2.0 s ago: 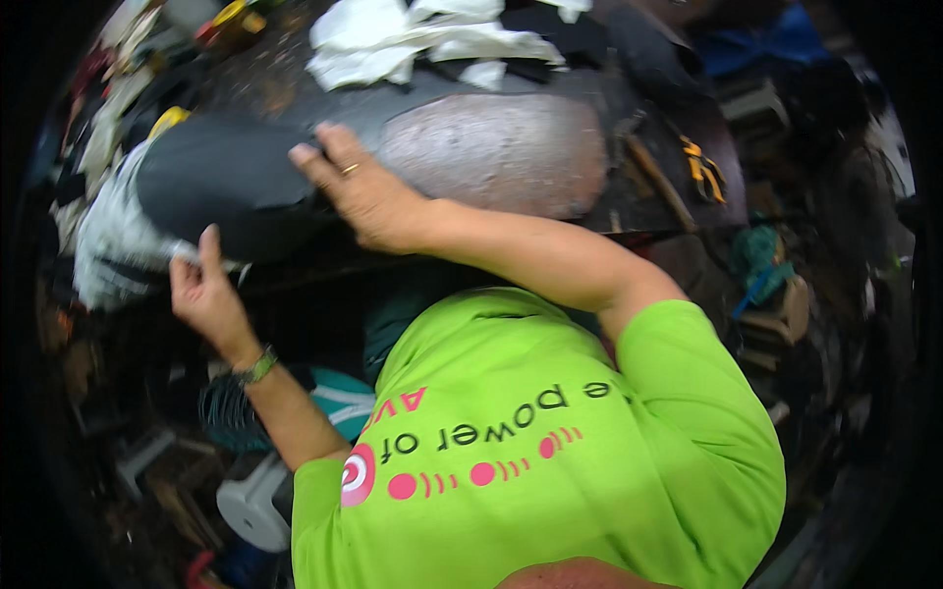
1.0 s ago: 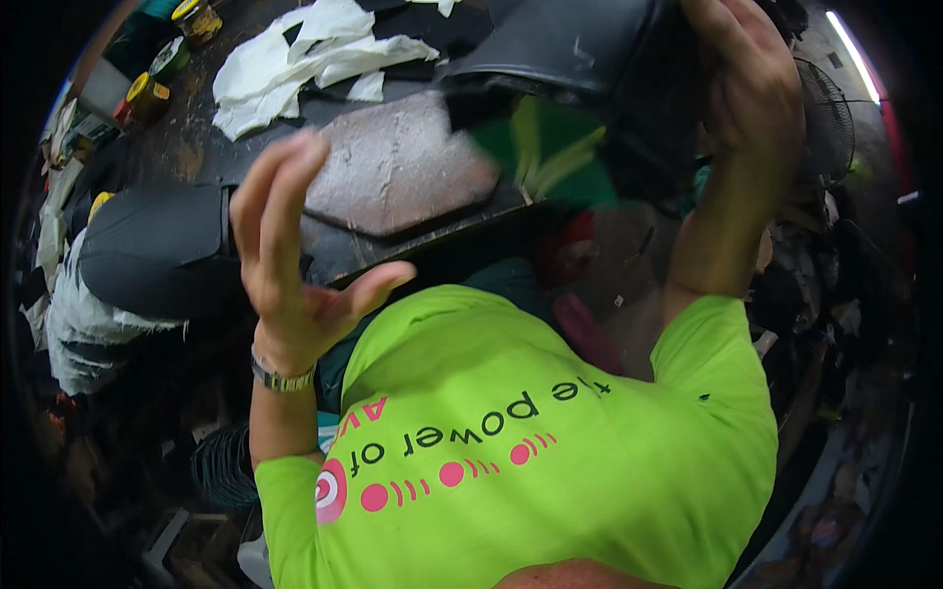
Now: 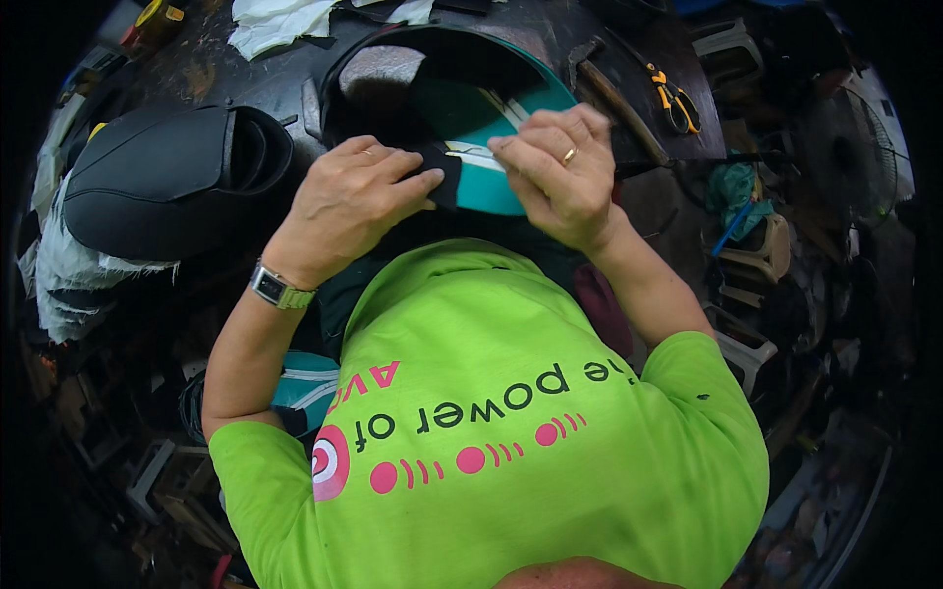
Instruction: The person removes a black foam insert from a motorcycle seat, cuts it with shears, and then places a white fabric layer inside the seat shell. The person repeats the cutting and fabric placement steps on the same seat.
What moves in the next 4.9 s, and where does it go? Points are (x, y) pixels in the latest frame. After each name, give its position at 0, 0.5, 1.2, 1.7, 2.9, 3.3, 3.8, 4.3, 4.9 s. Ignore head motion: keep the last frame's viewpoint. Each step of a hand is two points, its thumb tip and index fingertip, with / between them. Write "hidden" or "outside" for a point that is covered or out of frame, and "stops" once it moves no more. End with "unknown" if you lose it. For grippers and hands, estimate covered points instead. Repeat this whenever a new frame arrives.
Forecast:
black shoe upper with teal lining: (442, 118) (417, 76) (417, 78) (431, 90) (442, 99) (440, 99) (446, 106) (448, 105) (439, 93)
yellow and black scissors: (663, 88) (663, 88) (663, 88) (663, 86) (587, 161) (575, 166) (572, 173) (572, 174) (560, 183)
left hand: (422, 203)/(436, 169) (446, 133)/(469, 128) (435, 136)/(445, 120) (469, 152)/(473, 134) (504, 110)/(504, 102) (508, 111)/(508, 106) (509, 112)/(507, 107) (512, 111)/(512, 106) (518, 207)/(531, 190)
right hand: (501, 159)/(495, 136) (508, 115)/(491, 66) (502, 116)/(487, 68) (671, 99)/(678, 80) (598, 212)/(634, 177) (585, 212)/(627, 197) (574, 229)/(612, 194) (581, 215)/(616, 204) (564, 211)/(582, 224)

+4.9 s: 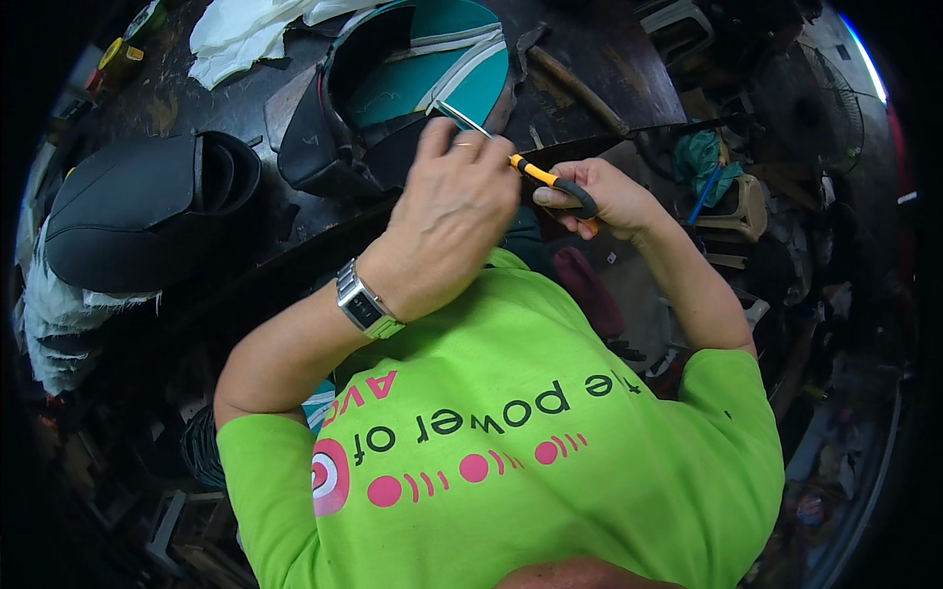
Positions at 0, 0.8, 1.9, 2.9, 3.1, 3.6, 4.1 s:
black shoe upper with teal lining: (395, 96) (378, 136) (350, 152) (365, 141) (365, 139) (360, 140) (343, 132)
yellow and black scissors: (525, 166) (499, 69) (442, 112) (518, 207) (504, 211) (500, 221) (489, 207)
left hand: (487, 194)/(497, 175) (390, 311)/(358, 286) (367, 154)/(363, 140) (397, 200)/(401, 183) (396, 200)/(400, 183) (396, 202)/(400, 184) (407, 205)/(410, 185)
right hand: (532, 193)/(552, 204) (476, 111)/(482, 97) (425, 174)/(445, 146) (562, 205)/(547, 253) (536, 218)/(522, 257) (538, 231)/(518, 268) (528, 216)/(509, 254)

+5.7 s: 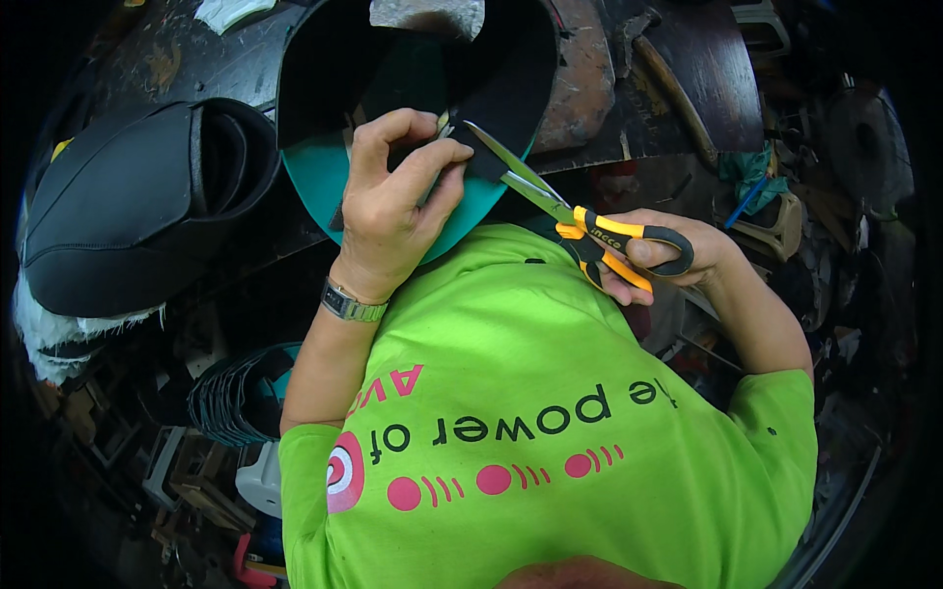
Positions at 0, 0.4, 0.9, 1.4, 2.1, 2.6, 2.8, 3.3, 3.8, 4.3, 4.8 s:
black shoe upper with teal lining: (413, 110) (411, 102) (417, 103) (418, 105) (391, 105) (388, 111) (390, 110) (385, 129) (387, 121) (482, 134) (486, 147)
yellow and black scissors: (581, 225) (574, 226) (573, 217) (573, 215) (663, 119) (560, 229) (548, 216) (609, 67) outside outside (561, 2)
left hand: (450, 166)/(459, 148) (452, 185)/(465, 165) (455, 192)/(470, 166) (454, 187)/(468, 167) (419, 160)/(415, 146) (400, 135)/(394, 119) (400, 139)/(396, 122) (424, 302)/(392, 293) (459, 54)/(501, 35) (463, 27)/(509, 10) (495, 42)/(501, 33)
right hand: (627, 247)/(579, 262) (618, 253)/(580, 267) (597, 264)/(607, 254) (592, 258)/(611, 247) (655, 182)/(640, 147) (607, 238)/(582, 281) (585, 229)/(578, 260) (598, 121)/(615, 108) (614, 11)/(628, 1) (545, 74)/(552, 31) (542, 79)/(543, 27)

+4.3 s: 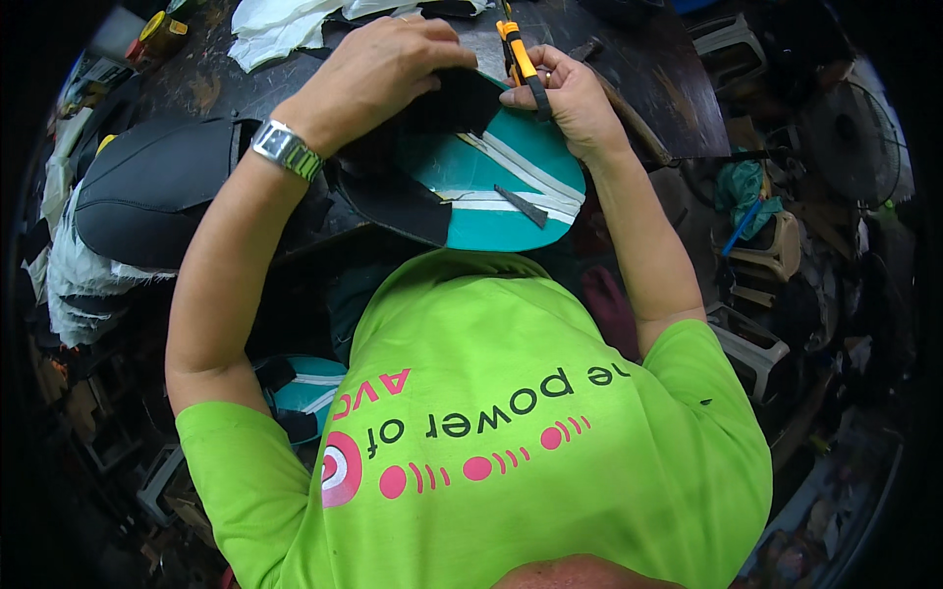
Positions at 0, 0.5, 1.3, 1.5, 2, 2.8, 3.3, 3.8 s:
black shoe upper with teal lining: (454, 159) (457, 169) (447, 180) (445, 181) (449, 182) (445, 167) (449, 172) (455, 177)
yellow and black scissors: (513, 41) (508, 44) (453, 55) (449, 56) (459, 49) (566, 158) (562, 156) (570, 162)
left hand: (432, 73)/(465, 56) (455, 82)/(460, 74) (439, 127)/(436, 122) (432, 143)/(440, 131) (441, 128)/(449, 117) (450, 106)/(455, 95) (455, 103)/(460, 93) (459, 111)/(465, 99)
right hand: (500, 105)/(507, 70) (497, 109)/(499, 67) (467, 105)/(473, 81) (467, 102)/(473, 82) (476, 99)/(486, 81) (596, 188)/(602, 159) (597, 183)/(601, 164) (606, 190)/(612, 178)

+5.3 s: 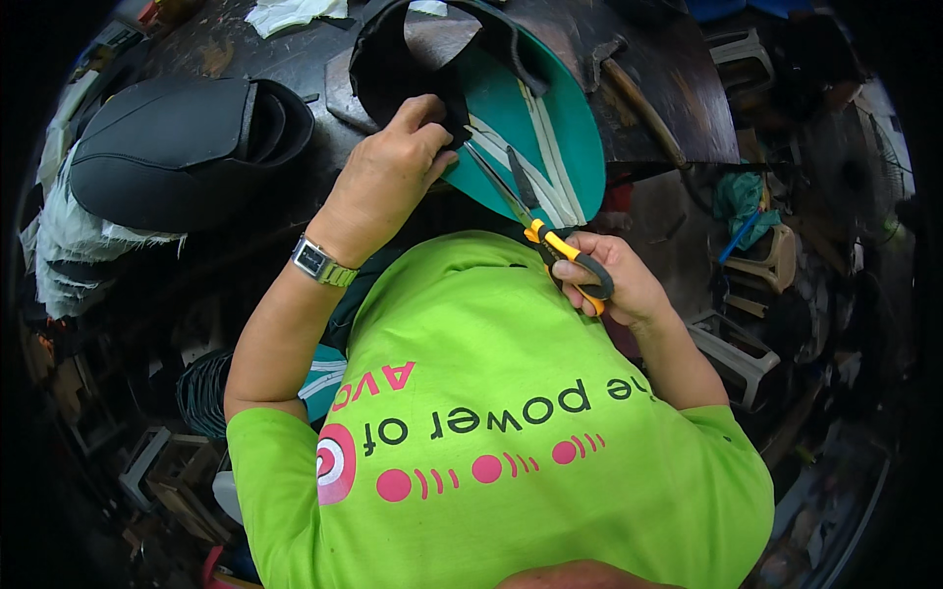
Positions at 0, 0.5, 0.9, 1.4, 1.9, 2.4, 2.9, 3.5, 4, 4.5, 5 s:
black shoe upper with teal lining: (479, 106) (478, 101) (486, 106) (493, 104) (465, 98) (480, 74) stops
yellow and black scissors: (541, 236) (543, 229) (548, 212) (563, 200) (556, 205) (663, 93) (653, 85) (667, 92) stops
white fabric lining with black tongue: hidden hidden hidden hidden hidden hidden hidden hidden hidden (562, 29) outside
left hand: (448, 157)/(439, 137) (430, 123)/(431, 96) (444, 149)/(439, 120) (439, 160)/(445, 144) (425, 153)/(426, 133) (466, 150)/(460, 123) outside (385, 18)/outside (350, 8)/outside outside unknown
right hand: (553, 266)/(557, 269) (560, 252)/(562, 267) (568, 223)/(570, 252) (579, 216)/(593, 236) (576, 244)/(592, 233) (675, 123)/(683, 112) (662, 76)/(670, 77) outside (615, 29)/(627, 28) (587, 7)/outside (540, 23)/outside

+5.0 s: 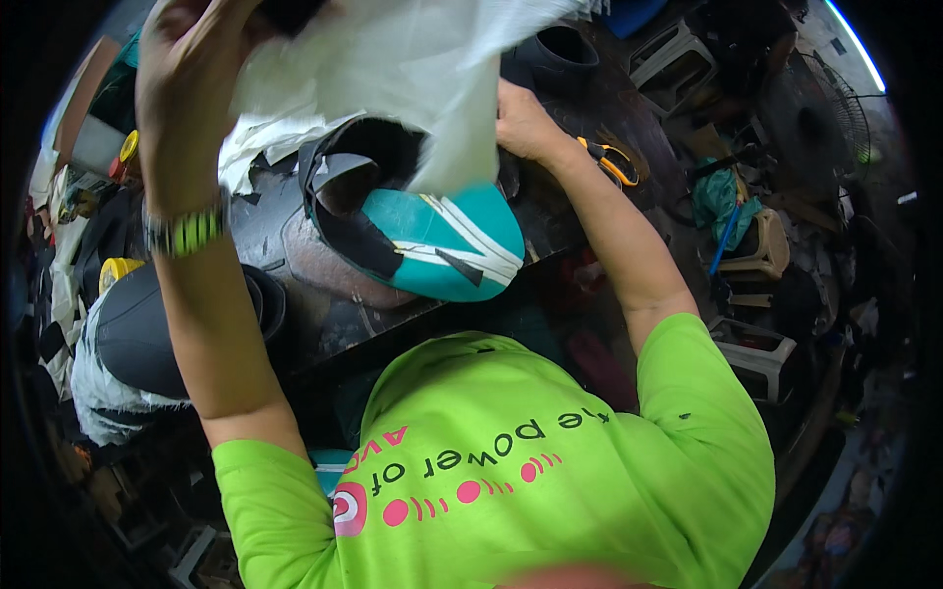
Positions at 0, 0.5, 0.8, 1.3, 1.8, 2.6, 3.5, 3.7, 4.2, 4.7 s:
black shoe upper with teal lining: (410, 218) (389, 205) (350, 233) (350, 233) (350, 233) (347, 227) (352, 220) (355, 222) (369, 224) (344, 222)
white fabric lining with black tongue: (390, 66) (417, 316) (384, 315) (407, 329) (408, 351) (367, 275) (371, 280) (375, 282) (397, 300) (384, 329)
white fabric lining with black tongue: (508, 81) (457, 100) stops
left hand: outside (374, 266)/(369, 243) (350, 260)/(342, 237) (384, 307)/(344, 248) (403, 351)/(367, 301) (349, 273)/(352, 250) (345, 272)/(347, 249) (346, 277)/(350, 249) (384, 266)/(388, 247) (378, 240)/(380, 206)
right hand: (455, 130)/(462, 75) (448, 207)/(453, 142) (442, 266)/(432, 197) (464, 273)/(464, 255) (473, 308)/(471, 294) (423, 221)/(412, 214) (424, 217)/(418, 208) (424, 219)/(415, 208) (436, 235)/(428, 209) (391, 271)/(401, 235)

